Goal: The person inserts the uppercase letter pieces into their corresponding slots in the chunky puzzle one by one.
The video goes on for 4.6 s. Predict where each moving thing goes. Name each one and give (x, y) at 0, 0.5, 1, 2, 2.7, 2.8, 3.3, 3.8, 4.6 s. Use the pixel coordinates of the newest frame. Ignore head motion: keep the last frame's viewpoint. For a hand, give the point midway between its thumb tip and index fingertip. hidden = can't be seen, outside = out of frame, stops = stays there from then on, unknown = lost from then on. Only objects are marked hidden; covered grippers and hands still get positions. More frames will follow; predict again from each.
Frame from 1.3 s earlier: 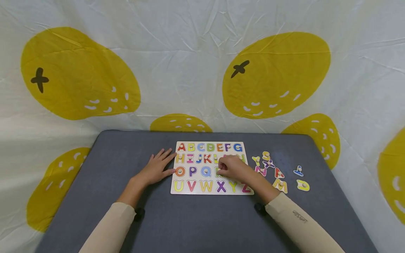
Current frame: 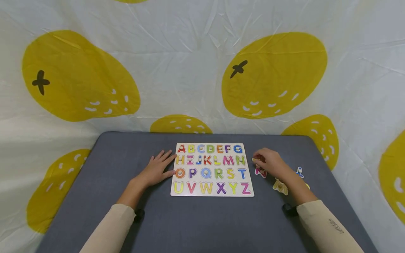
yellow letter S piece: (266, 157) (266, 157) (265, 157) (247, 163) (230, 172) stops
right hand: (258, 161) (269, 158) (271, 158) (252, 164) (235, 174) (234, 174) (233, 176) (250, 171) (295, 168)

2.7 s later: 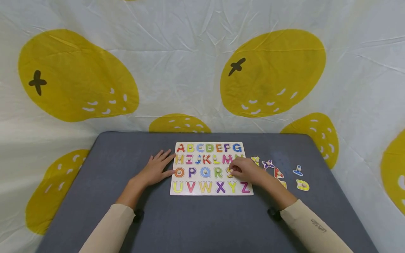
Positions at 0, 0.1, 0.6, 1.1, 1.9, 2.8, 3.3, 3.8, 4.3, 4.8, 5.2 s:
blue letter T piece: (298, 171) (298, 171) (298, 171) (298, 171) hidden (296, 170) (280, 168) (264, 166) (250, 168) (241, 170) (240, 170)
right hand: (235, 173) (234, 173) (233, 175) (250, 170) (295, 167) (301, 171) (287, 169) (272, 169) (256, 172) (247, 174) (245, 173)

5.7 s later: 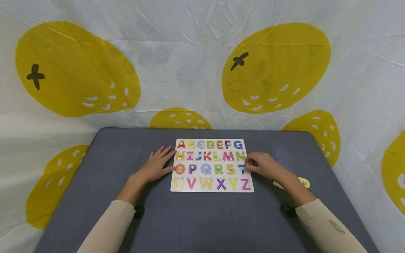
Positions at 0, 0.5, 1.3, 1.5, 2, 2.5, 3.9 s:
yellow letter U piece: (304, 183) (304, 183) (303, 182) (303, 182) (299, 179) (280, 172) (213, 171)
right hand: (250, 168) (277, 165) (307, 183) (309, 186) (305, 183) (287, 174) (218, 174)

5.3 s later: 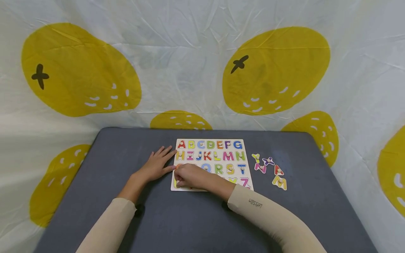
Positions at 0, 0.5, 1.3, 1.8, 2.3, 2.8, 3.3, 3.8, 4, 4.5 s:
red letter V piece: (278, 170) (278, 170) (278, 170) (278, 170) (279, 171) (279, 171) (276, 171) (259, 169) (252, 169) (234, 171)
right hand: (182, 185) (181, 185) (211, 174) (241, 169) (273, 167) (282, 173) (280, 173) (265, 171) (257, 171) (239, 173)

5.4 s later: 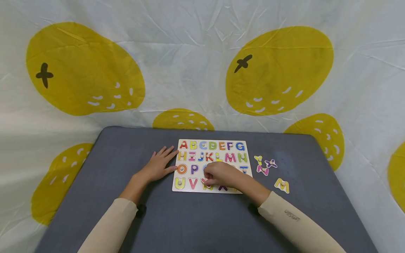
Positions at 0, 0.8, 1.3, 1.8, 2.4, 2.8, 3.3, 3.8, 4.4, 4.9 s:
red letter V piece: (205, 181) (192, 183) stops
yellow-orange letter W piece: (282, 185) (282, 185) (282, 185) (282, 185) (282, 185) (282, 185) (282, 186) (279, 185) (252, 178) (231, 180)
right hand: (210, 183) (197, 185) (196, 186) (204, 181) (241, 174) (270, 176) (285, 185) (284, 184) (257, 178) (236, 179)

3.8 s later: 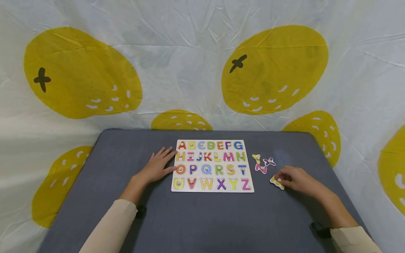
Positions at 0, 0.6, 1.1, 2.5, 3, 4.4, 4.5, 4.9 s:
yellow-orange letter W piece: (277, 183) (250, 177) (229, 180) (204, 183) stops
right hand: (282, 182) (255, 177) (234, 178) (209, 186) (216, 181) (273, 163) (273, 163) (269, 162)

